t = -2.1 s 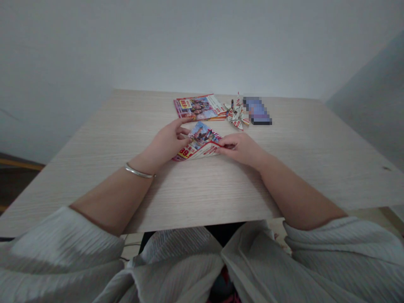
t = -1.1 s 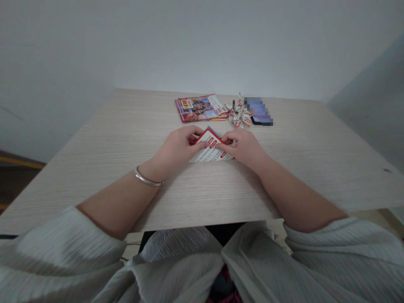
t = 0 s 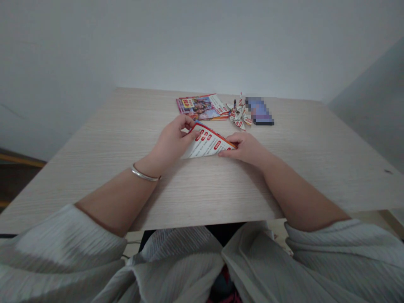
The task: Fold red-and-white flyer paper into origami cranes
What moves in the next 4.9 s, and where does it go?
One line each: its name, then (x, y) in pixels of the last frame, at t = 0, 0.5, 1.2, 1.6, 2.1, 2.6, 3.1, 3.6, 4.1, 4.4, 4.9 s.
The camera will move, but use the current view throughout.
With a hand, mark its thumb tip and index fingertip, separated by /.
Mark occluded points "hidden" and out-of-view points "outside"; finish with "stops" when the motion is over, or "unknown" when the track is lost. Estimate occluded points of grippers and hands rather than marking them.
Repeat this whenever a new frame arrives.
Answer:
red-and-white square flyer paper: (206, 143) (208, 142) (208, 141) (209, 144) (211, 145) (216, 149) (219, 152) (221, 147) (214, 142) (211, 139) (210, 137)
left hand: (197, 132)/(194, 130) (201, 134)/(197, 132) (201, 133)/(203, 131) (204, 133)/(207, 133) (206, 132)/(207, 138) (210, 138)/(209, 148) (212, 142)/(216, 145) (209, 140)/(211, 143) (203, 134)/(202, 143) (199, 130)/(198, 140) (197, 130)/(199, 136)
right hand: (215, 155)/(218, 154) (213, 157)/(212, 153) (216, 140)/(222, 140) (216, 139)/(214, 141) (215, 140)/(212, 141) (217, 135)/(213, 134) (217, 134)/(215, 136) (223, 128)/(222, 132) (219, 133)/(221, 137) (222, 135)/(222, 138) (221, 135)/(219, 136)

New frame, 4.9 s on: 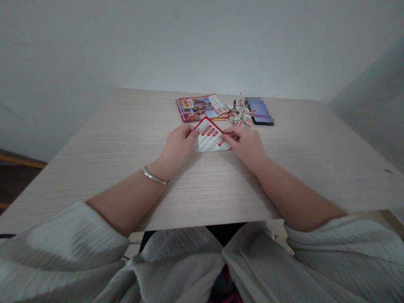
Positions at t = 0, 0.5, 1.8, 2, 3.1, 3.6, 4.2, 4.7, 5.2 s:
red-and-white square flyer paper: (210, 137) (210, 143) (216, 140) (216, 140) (214, 138) (216, 142) (220, 142) (217, 134) (212, 134)
left hand: (198, 131)/(199, 137) (199, 138)/(198, 132) (203, 148)/(211, 142) (203, 148)/(211, 142) (213, 165)/(215, 145) (212, 167)/(220, 148) (209, 166)/(215, 149) (216, 159)/(220, 141) (197, 149)/(193, 151)
right hand: (222, 136)/(219, 137) (219, 141)/(220, 145) (226, 139)/(226, 143) (227, 139)/(226, 142) (218, 148)/(222, 149) (231, 153)/(235, 152) (247, 154)/(250, 154) (226, 139)/(224, 139) (224, 143)/(224, 141)

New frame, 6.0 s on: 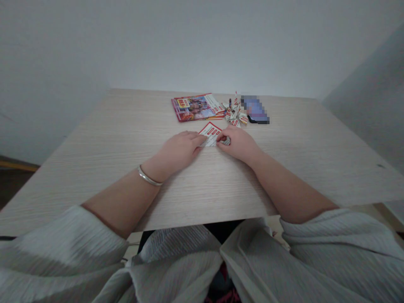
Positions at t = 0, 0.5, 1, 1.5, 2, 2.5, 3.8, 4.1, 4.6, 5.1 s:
red-and-white square flyer paper: (210, 135) (209, 135) (210, 137) (211, 137) (211, 134) (208, 135) (218, 135) (212, 136) (206, 132) (214, 137)
left hand: (199, 147)/(206, 141) (198, 144)/(195, 145) (205, 142)/(204, 144) (203, 140)/(203, 143) (194, 134)/(190, 139) (198, 137)/(198, 141) (176, 135)/(176, 136) (187, 127)/(189, 135) (196, 136)/(197, 134) (198, 146)/(202, 147)
right hand: (219, 143)/(217, 142) (218, 141)/(214, 142) (213, 143)/(210, 143) (217, 140)/(216, 142) (231, 135)/(228, 135) (214, 138)/(212, 138) (232, 137)/(229, 137) (227, 139)/(224, 141) (223, 141)/(218, 138) (229, 137)/(225, 136)

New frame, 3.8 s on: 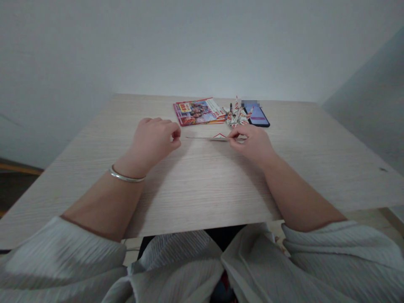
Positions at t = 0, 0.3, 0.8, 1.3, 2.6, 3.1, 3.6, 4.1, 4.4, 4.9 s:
red-and-white square flyer paper: (217, 137) (211, 139) (205, 135) (212, 140) (208, 140) (209, 141) (204, 143) (201, 140) (201, 147) (205, 141)
left hand: (175, 138)/(175, 139) (186, 129)/(188, 137) (195, 139)/(196, 137) (196, 148)/(201, 149) (205, 153)/(203, 143) (200, 153)/(200, 147) (195, 145)/(197, 136) (190, 141)/(197, 138) (192, 148)/(197, 144) (189, 155)/(197, 149)
right hand: (231, 139)/(228, 140) (226, 141)/(223, 144) (222, 143)/(217, 140) (227, 139)/(224, 139) (219, 144)/(215, 146) (218, 146)/(216, 149) (218, 148)/(212, 145) (212, 154)/(206, 157) (219, 155)/(215, 157) (221, 149)/(219, 152)

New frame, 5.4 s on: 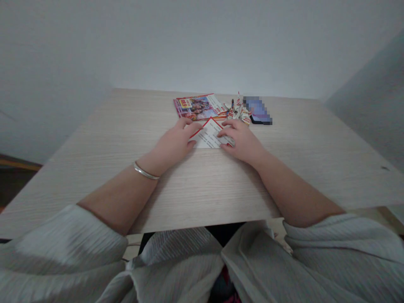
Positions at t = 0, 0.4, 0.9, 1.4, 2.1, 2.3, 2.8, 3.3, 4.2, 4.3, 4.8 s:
red-and-white square flyer paper: (209, 136) (210, 138) (211, 136) (215, 129) (212, 134) (210, 137) (212, 137) (216, 135) (208, 137) (209, 139) (215, 137)
left hand: (193, 140)/(202, 128) (204, 148)/(206, 142) (206, 139)/(203, 144) (194, 131)/(193, 137) (184, 133)/(184, 135) (176, 129)/(177, 131) (197, 146)/(197, 134) (206, 142)/(204, 136) (194, 143)/(202, 133) (196, 146)/(203, 134) (208, 153)/(211, 155)
right hand: (222, 145)/(216, 137) (218, 147)/(216, 148) (219, 139)/(215, 139) (239, 130)/(235, 129) (228, 140)/(224, 142) (226, 142)/(222, 144) (221, 148)/(217, 121) (228, 137)/(220, 129) (220, 158)/(215, 158) (221, 156)/(218, 159) (225, 147)/(229, 155)

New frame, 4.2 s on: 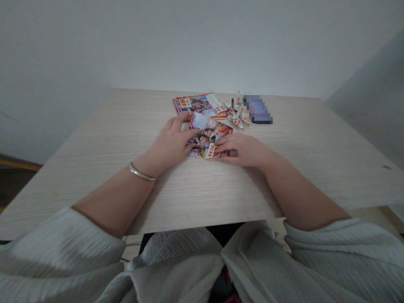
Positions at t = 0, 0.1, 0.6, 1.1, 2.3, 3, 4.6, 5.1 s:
red-and-white square flyer paper: (207, 137) (209, 139) (215, 137) (215, 140) (224, 141) (221, 141) stops
left hand: (193, 143)/(201, 133) (196, 146)/(203, 134) (207, 153)/(211, 155) (203, 153)/(216, 149) (207, 160)/(214, 152) (207, 164)/(214, 152) (205, 161)/(210, 154) (205, 162)/(208, 154)
right hand: (219, 158)/(215, 158) (221, 156)/(218, 159) (225, 147)/(228, 155) (224, 146)/(226, 149) (236, 145)/(237, 148) (227, 145)/(230, 149) (221, 147)/(223, 149) (221, 147)/(223, 148)

